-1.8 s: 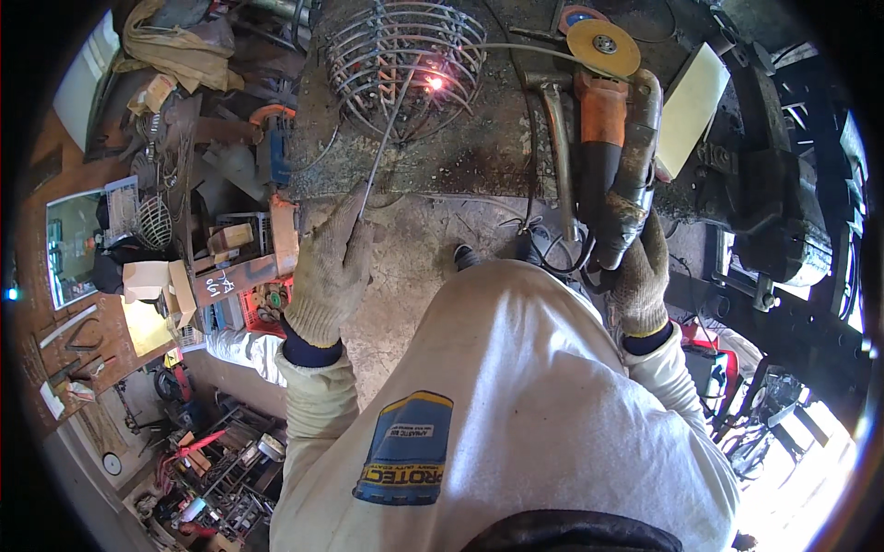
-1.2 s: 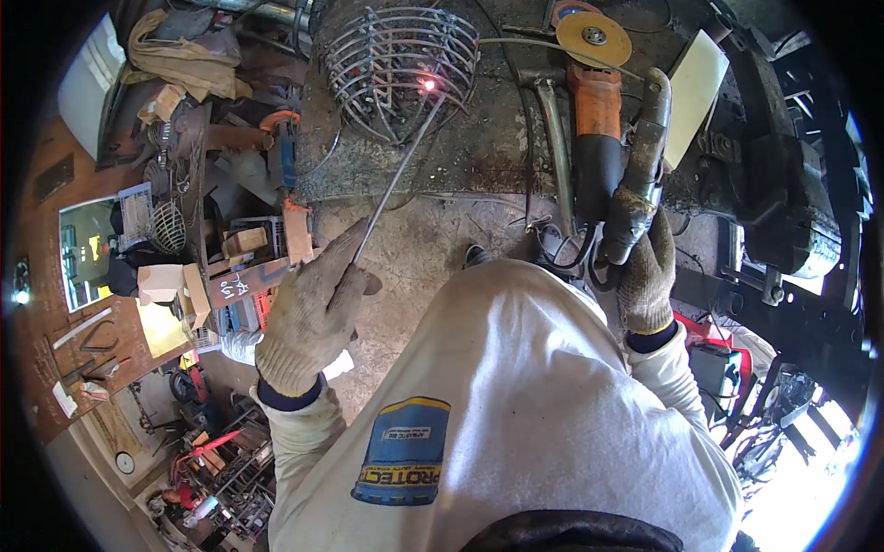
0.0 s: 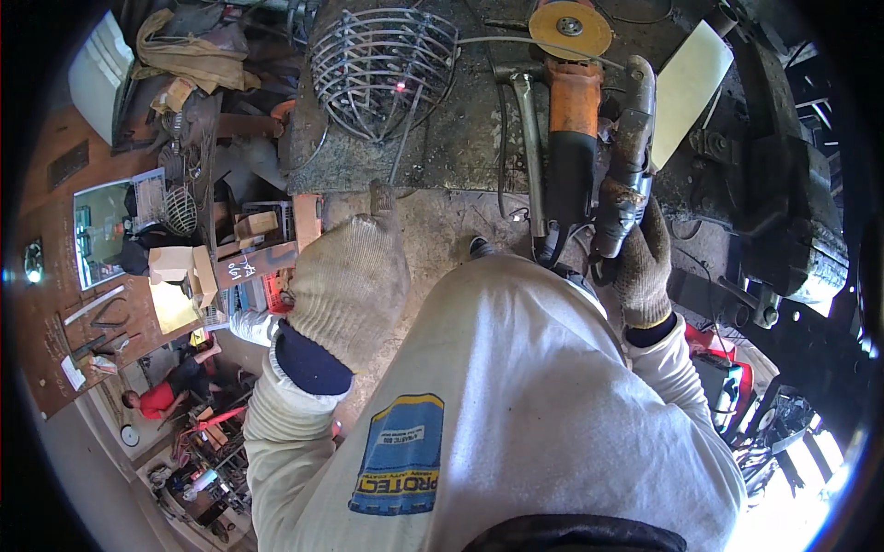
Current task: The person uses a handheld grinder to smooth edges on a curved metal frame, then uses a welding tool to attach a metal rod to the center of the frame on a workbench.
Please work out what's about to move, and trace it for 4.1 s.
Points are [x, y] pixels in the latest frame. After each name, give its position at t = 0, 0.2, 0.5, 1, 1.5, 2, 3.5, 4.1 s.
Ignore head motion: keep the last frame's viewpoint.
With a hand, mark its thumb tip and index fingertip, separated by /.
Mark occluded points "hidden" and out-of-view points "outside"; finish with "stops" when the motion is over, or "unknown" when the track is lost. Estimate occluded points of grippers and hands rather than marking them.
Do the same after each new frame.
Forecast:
welding electrode holder: [628, 155] [628, 153] [628, 154] [629, 158] [628, 155] [634, 162] [819, 401] [821, 327]
thin metal rod: [405, 137] [405, 138] [402, 141] [408, 139] [409, 141] [408, 143] hidden [325, 186]
left hand: [372, 263]/[373, 227] [375, 263]/[372, 234] [371, 254]/[363, 237] [389, 242]/[393, 200] [388, 247]/[384, 200] [386, 244]/[384, 198] [341, 258]/[364, 247] [279, 294]/[295, 279]
right hand: [623, 210]/[613, 181] [622, 209]/[613, 180] [622, 209]/[614, 179] [623, 213]/[616, 183] [624, 209]/[614, 184] [627, 218]/[619, 191] [782, 352]/[797, 365] [798, 299]/[804, 312]

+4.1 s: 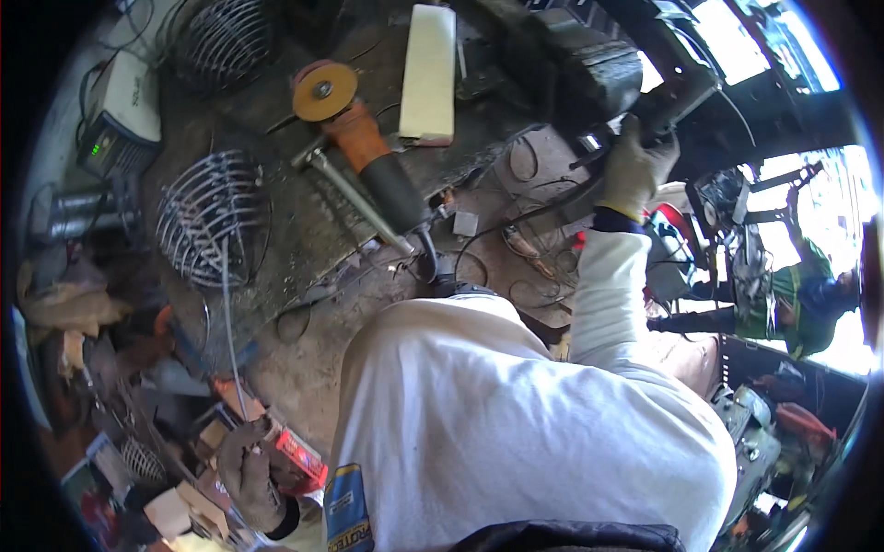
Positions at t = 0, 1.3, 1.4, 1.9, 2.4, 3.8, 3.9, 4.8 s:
welding electrode holder: [663, 110] [629, 139] stops
thin metal rod: [229, 331] [168, 239] [174, 212] [182, 284] stops
orange angle grinder with yellow disc: [359, 142] [359, 142] [359, 142] [368, 137] [349, 153] [347, 256] [349, 256] [331, 253]
left hand: [256, 447]/[259, 428] [175, 273]/[164, 262] [177, 270]/[168, 263] [182, 284]/[174, 278] [436, 273]/[388, 199] [459, 319]/[447, 262] [463, 320]/[448, 260] [391, 264]/[429, 239]
right hand: [634, 118]/[648, 121] [471, 175]/[495, 145] [405, 184]/[424, 140] [369, 176]/[400, 144] [349, 207]/[379, 134] [362, 287]/[369, 226] [363, 290]/[373, 226] [351, 283]/[356, 216]

